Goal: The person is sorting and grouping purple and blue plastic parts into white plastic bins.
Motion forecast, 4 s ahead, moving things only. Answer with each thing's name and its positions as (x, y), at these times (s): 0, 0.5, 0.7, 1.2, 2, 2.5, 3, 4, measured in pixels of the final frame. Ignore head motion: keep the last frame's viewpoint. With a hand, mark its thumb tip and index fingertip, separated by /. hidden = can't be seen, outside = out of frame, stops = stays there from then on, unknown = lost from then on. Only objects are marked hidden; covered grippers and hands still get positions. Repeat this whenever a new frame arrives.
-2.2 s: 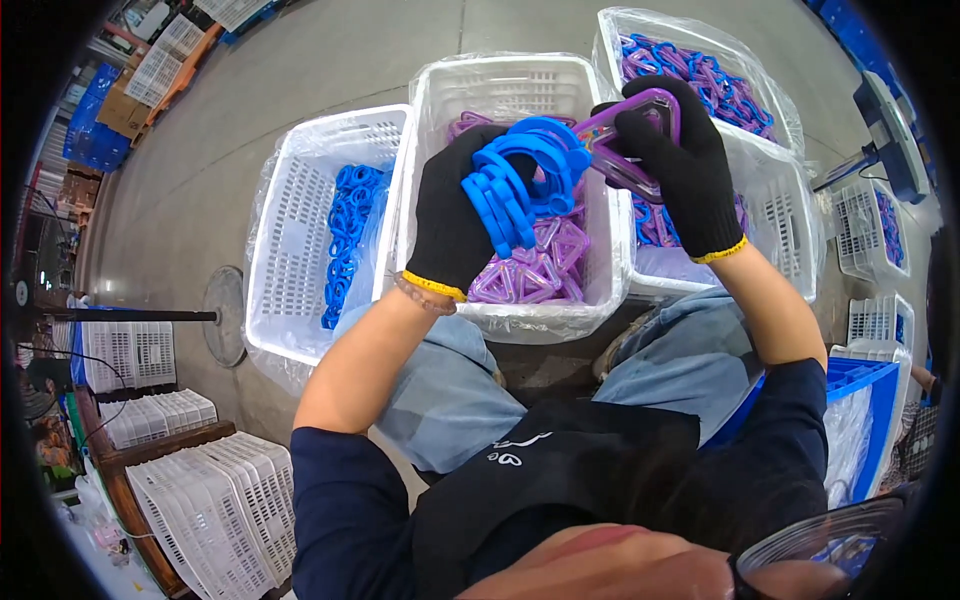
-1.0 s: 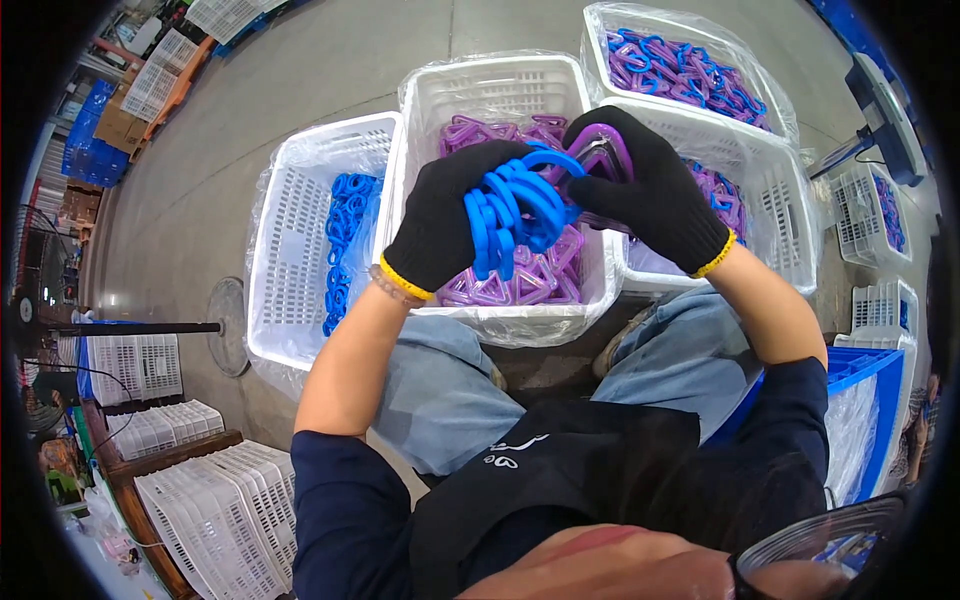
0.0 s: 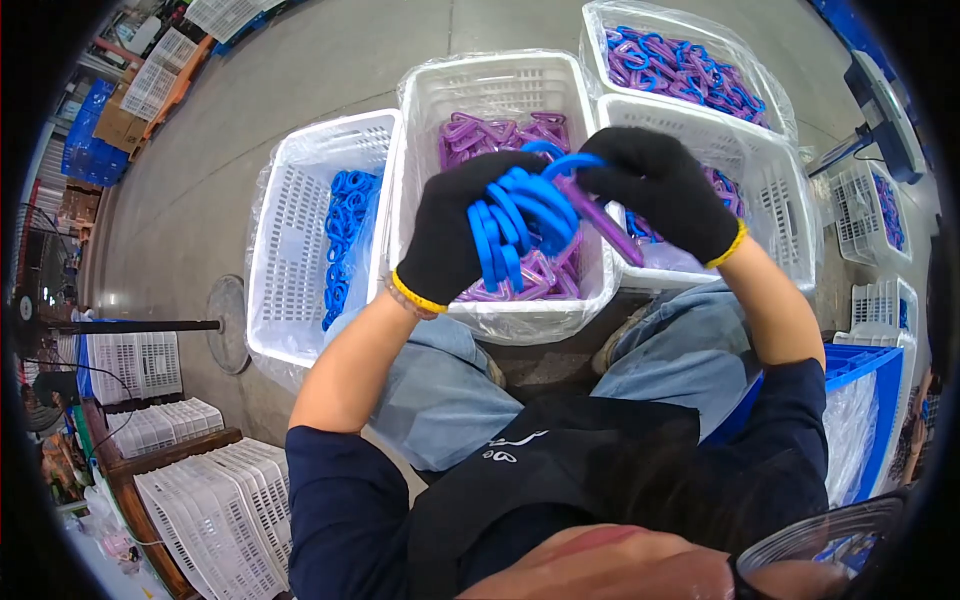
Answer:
bunch of blue plastic rings: (518, 222) (424, 177) (429, 192) (456, 210) (497, 204) (520, 230) (503, 223) (508, 250)
purple plastic triangle: hidden hidden hidden hidden (586, 177) (582, 225) (568, 243) (559, 251)
blue plastic ring: hidden hidden hidden hidden (528, 154) (557, 181) (554, 183) (562, 198)
left hand: (505, 184)/(529, 160) (391, 153)/(418, 133) (409, 169)/(436, 141) (449, 182)/(458, 155) (496, 187)/(511, 156) (523, 210)/(537, 171) (502, 195)/(516, 163) (521, 241)/(524, 186)
right hand: (591, 181)/(584, 162) (610, 152)/(604, 131) (561, 238)/(555, 235) (522, 207)/(526, 195) (572, 196)/(561, 167) (574, 199)/(568, 174) (562, 204)/(557, 179) (569, 218)/(559, 184)

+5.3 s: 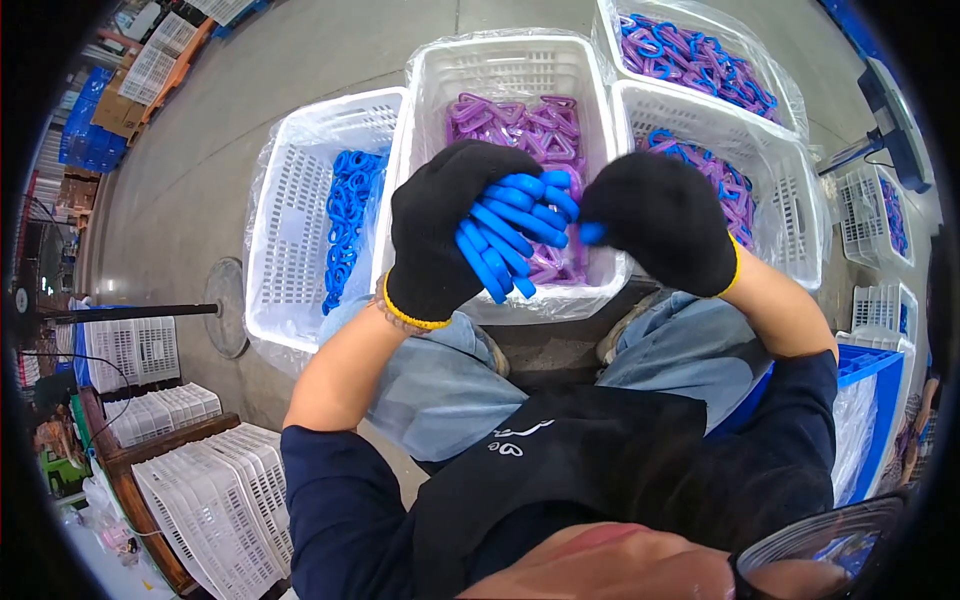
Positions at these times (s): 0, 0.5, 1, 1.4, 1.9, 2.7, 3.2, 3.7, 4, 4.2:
bunch of blue plastic rings: (513, 229) (491, 248) (530, 239) (393, 169) (472, 145) (524, 184) (537, 200) (537, 205) (544, 212) (530, 199)
purple plastic triangle: hidden (606, 239) (594, 215) hidden hidden hidden hidden hidden hidden hidden
purple plastic triangle: hidden hidden hidden hidden hidden (589, 111) (619, 130) (620, 141) stops
blue plastic ring: (591, 232) (612, 184) (597, 161) hidden hidden hidden hidden hidden hidden hidden
blue plastic ring: hidden hidden hidden hidden hidden (566, 154) (579, 168) (578, 174) (584, 182) (572, 170)
left hand: (525, 215)/(523, 167) (502, 205)/(533, 171) (529, 219)/(549, 168) (383, 148)/(405, 118) (438, 146)/(450, 118) (516, 164)/(524, 139) (536, 183)/(542, 153) (530, 186)/(543, 157) (546, 206)/(549, 161) (525, 175)/(535, 152)
right hand: (603, 238)/(588, 219) (617, 203)/(614, 177) (615, 178)/(601, 142) (673, 138)/(675, 115) (527, 230)/(524, 223) (590, 157)/(583, 79) (588, 171)/(575, 120) (591, 177)/(578, 128) (586, 177)/(575, 137) (591, 174)/(580, 123)

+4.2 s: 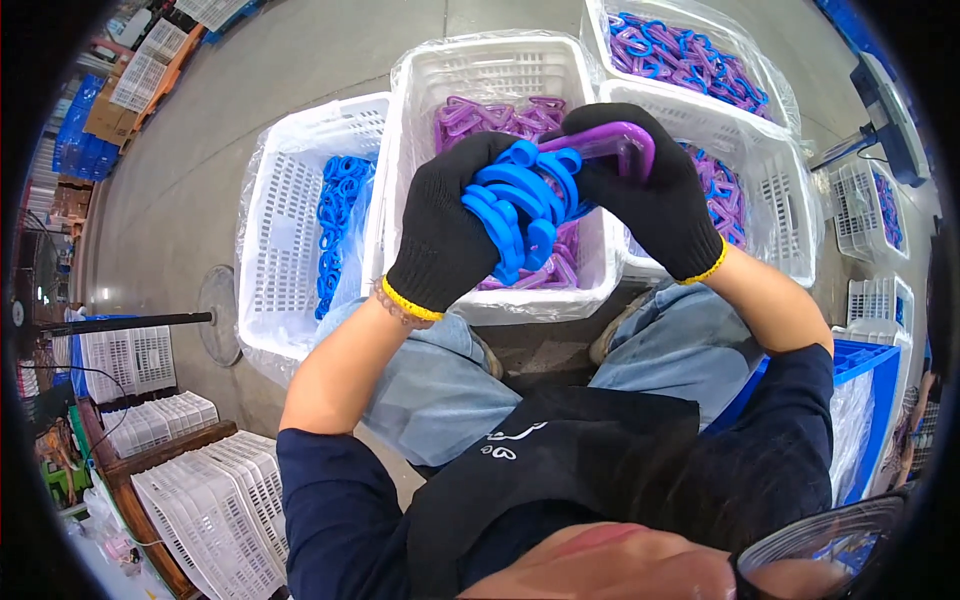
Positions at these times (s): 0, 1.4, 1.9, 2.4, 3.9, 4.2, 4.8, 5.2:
bunch of blue plastic rings: (518, 206) (515, 203) (501, 201) (509, 201) (431, 151) (466, 147) (498, 202) (516, 211)
purple plastic triangle: (605, 148) (605, 141) (591, 226) hidden hidden hidden hidden hidden
blue plastic ring: (559, 175) (567, 176) (557, 159) (564, 250) hidden hidden hidden hidden
left hand: (511, 182)/(522, 158) (517, 176)/(533, 154) (492, 169)/(510, 146) (498, 173)/(512, 155) (405, 137)/(428, 118) (442, 140)/(465, 112) (499, 186)/(501, 145) (522, 194)/(530, 152)
right hand: (578, 179)/(567, 127) (585, 178)/(575, 135) (597, 184)/(580, 140) (587, 246)/(564, 221) (592, 198)/(580, 180) (566, 229)/(564, 223) (564, 168)/(543, 145) (565, 171)/(561, 155)

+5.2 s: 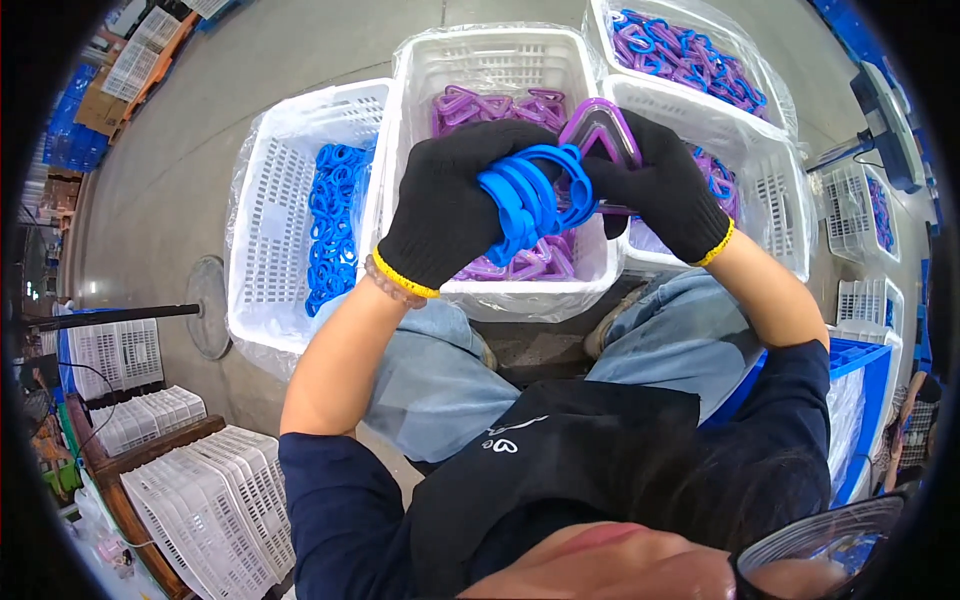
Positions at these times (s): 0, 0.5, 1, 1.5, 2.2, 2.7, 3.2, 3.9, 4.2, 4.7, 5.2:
bunch of blue plastic rings: (530, 198) (500, 178) (459, 175) (498, 159) (483, 154) (501, 162) (541, 183) (510, 187) (539, 208) (458, 151) (491, 147)
purple plastic triangle: (602, 147) (579, 221) (661, 127) hidden hidden hidden hidden hidden hidden hidden hidden
purple plastic triangle: hidden hidden hidden hidden (565, 157) (625, 120) (627, 121) (593, 193) (582, 185) hidden hidden
blue plastic ring: (567, 180) (561, 148) (681, 106) hidden hidden hidden hidden hidden hidden hidden hidden
blue plastic ring: hidden hidden hidden hidden (528, 124) (514, 99) (569, 135) (551, 137) (576, 149) hidden hidden
left hand: (536, 182)/(545, 139) (489, 136)/(528, 131) (456, 143)/(476, 130) (487, 147)/(494, 117) (468, 145)/(490, 121) (499, 131)/(519, 117) (542, 162)/(554, 135) (514, 158)/(524, 133) (531, 185)/(548, 150) (440, 144)/(453, 118) (478, 150)/(495, 122)
right hand: (582, 160)/(574, 145) (652, 167)/(594, 146) (694, 106)/(697, 90) (552, 256)/(542, 238) (555, 177)/(536, 148) (622, 137)/(606, 103) (598, 138)/(592, 121) (661, 174)/(589, 152) (604, 161)/(595, 143) (582, 191)/(569, 168) (523, 253)/(527, 240)

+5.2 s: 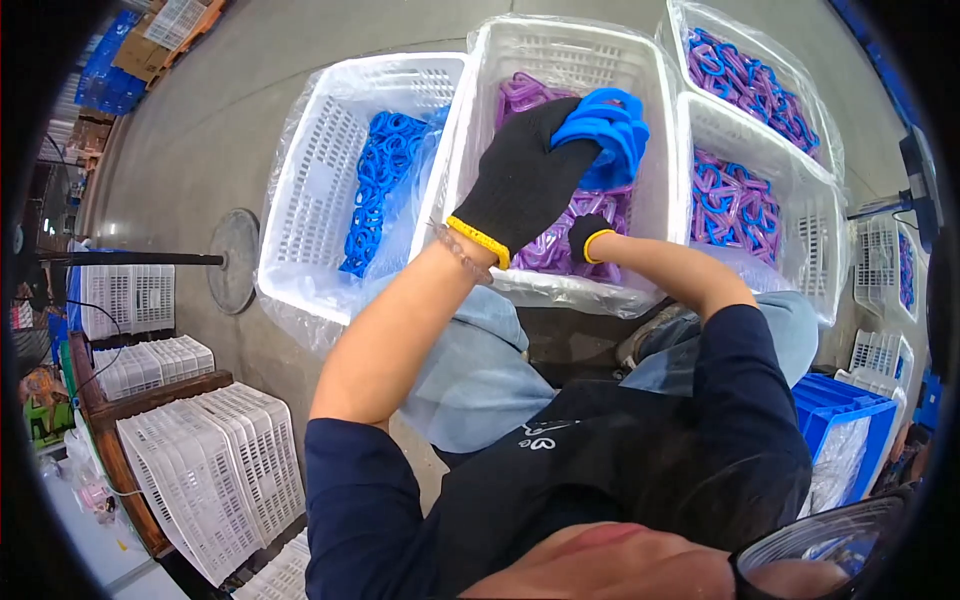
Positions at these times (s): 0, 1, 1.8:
bunch of blue plastic rings: (605, 138) (661, 216) (624, 194)
purple plastic triangle: hidden (715, 166) (688, 198)
blue plastic ring: hidden (688, 178) (694, 159)
left hand: (593, 138)/(610, 115) (671, 170)/(684, 138) (642, 159)/(643, 138)
right hand: (575, 248)/(579, 236) (698, 176)/(683, 143) (715, 154)/(706, 138)

